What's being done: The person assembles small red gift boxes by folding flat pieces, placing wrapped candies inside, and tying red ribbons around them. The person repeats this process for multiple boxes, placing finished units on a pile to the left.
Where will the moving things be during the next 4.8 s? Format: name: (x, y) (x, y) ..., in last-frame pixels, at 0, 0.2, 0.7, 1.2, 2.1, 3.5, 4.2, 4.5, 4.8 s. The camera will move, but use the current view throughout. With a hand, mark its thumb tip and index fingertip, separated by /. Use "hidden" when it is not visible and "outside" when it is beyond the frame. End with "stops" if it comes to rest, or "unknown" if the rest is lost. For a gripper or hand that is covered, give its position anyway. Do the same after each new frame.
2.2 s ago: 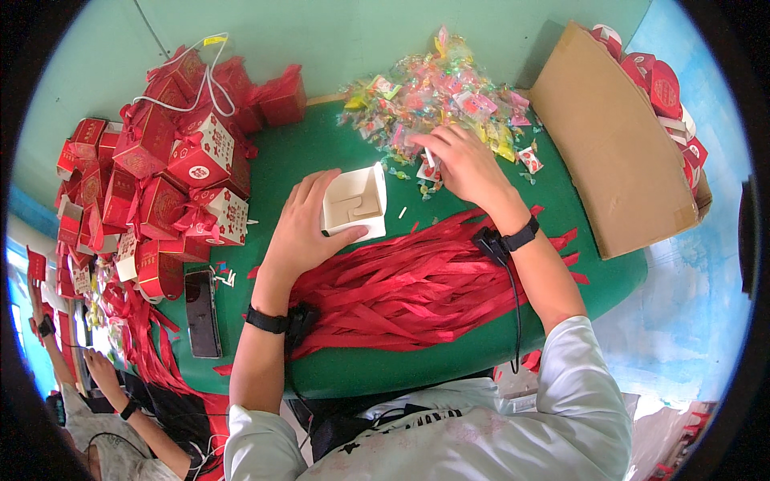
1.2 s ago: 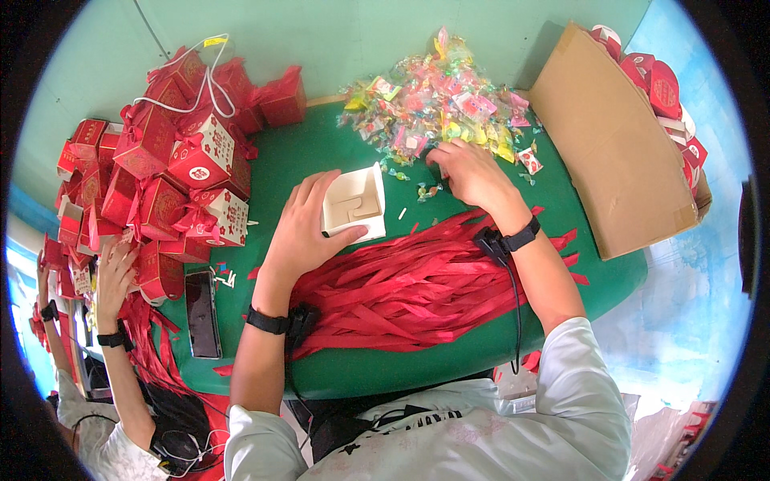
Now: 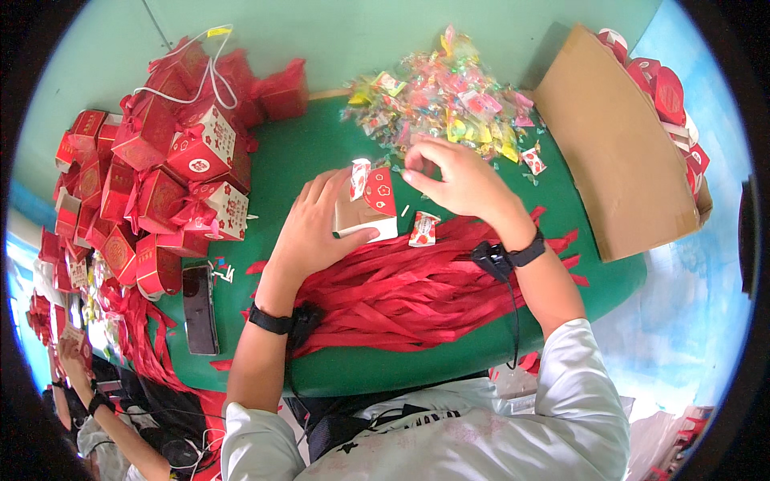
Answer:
red and white gift box: (366, 206) (366, 205) (365, 206) (369, 212) (345, 191) (350, 194) (350, 194) (350, 195) (359, 197)
red and white candy packet: (360, 178) (360, 212) (358, 213) (359, 213) hidden hidden hidden hidden hidden
red and white candy packet: (423, 228) (424, 229) (421, 180) (388, 186) (335, 198) (340, 201) (340, 201) (339, 201) (346, 198)
small clear wrapped candy: (402, 171) (402, 171) (402, 171) (402, 171) (402, 171) (396, 192) (391, 199) (402, 161) (380, 188)
left hand: (373, 231)/(349, 167) (371, 231)/(350, 165) (370, 233)/(356, 170) (376, 233)/(355, 170) (351, 209)/(326, 171) (358, 215)/(332, 163) (358, 214)/(333, 165) (360, 216)/(332, 164) (371, 222)/(340, 159)
right hand: (409, 184)/(405, 162) (428, 232)/(415, 208) (428, 188)/(435, 175) (382, 216)/(376, 192) (442, 204)/(434, 194) (411, 195)/(406, 184) (406, 202)/(398, 196) (418, 164)/(410, 157) (388, 194)/(379, 178)

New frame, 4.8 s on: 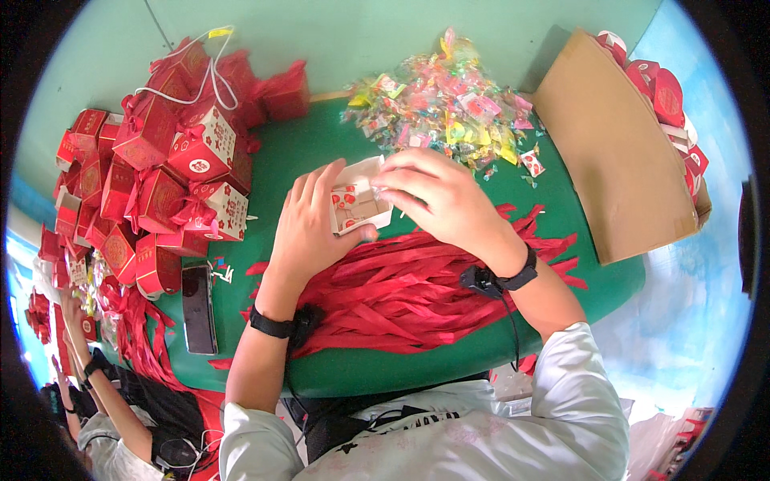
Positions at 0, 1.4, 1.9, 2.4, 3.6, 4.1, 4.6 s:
pink wrapped candy: (418, 141) (418, 141) (418, 141) (420, 150) (361, 198) hidden hidden
left hand: (370, 224)/(340, 161) (366, 225)/(337, 164) (368, 226)/(337, 164) (367, 223)/(336, 164) (367, 249)/(337, 157) (343, 202)/(324, 165) (360, 221)/(356, 176)
right hand: (387, 196)/(378, 180) (399, 256)/(394, 243) (432, 146)/(427, 128) (427, 164)/(416, 149) (392, 191)/(389, 172) (387, 204)/(376, 184) (382, 200)/(371, 185)

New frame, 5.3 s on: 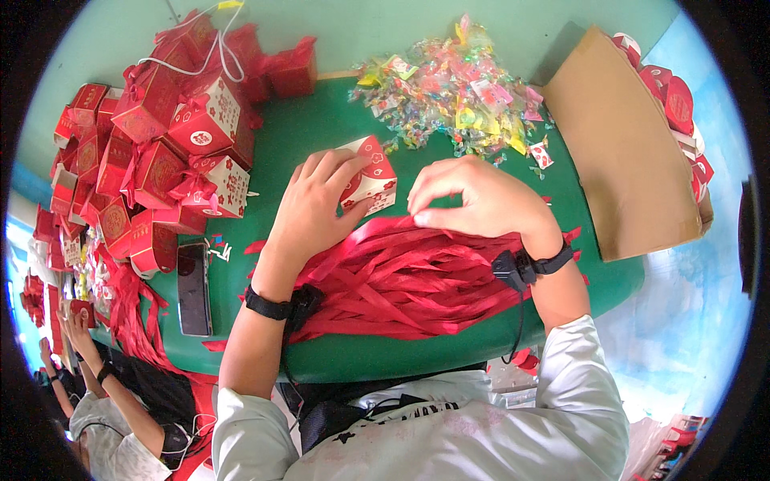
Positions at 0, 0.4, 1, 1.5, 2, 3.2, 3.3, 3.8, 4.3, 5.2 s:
red and white gift box: (366, 178) (366, 179) (365, 181) (362, 182) (367, 191) stops
red ribbon: (415, 221) (509, 132) (502, 142) (448, 174) (418, 193) (459, 184) (406, 197) (403, 186) (401, 185) (390, 180)
left hand: (364, 203)/(366, 161) (365, 200)/(362, 156) (366, 202)/(363, 157) (363, 204)/(364, 153) (363, 195)/(362, 176) (367, 203)/(368, 195) (362, 197)/(359, 185) (363, 183)/(369, 165) (365, 183)/(365, 173) (340, 170)/(342, 150)
right hand: (421, 217)/(420, 212) (527, 80)/(500, 75) (530, 83)/(499, 71) (450, 119)/(436, 142) (402, 156)/(401, 162) (394, 178)/(370, 194) (397, 174)/(393, 187) (390, 174)/(393, 179) (388, 170)/(386, 165) (383, 183)/(393, 188)

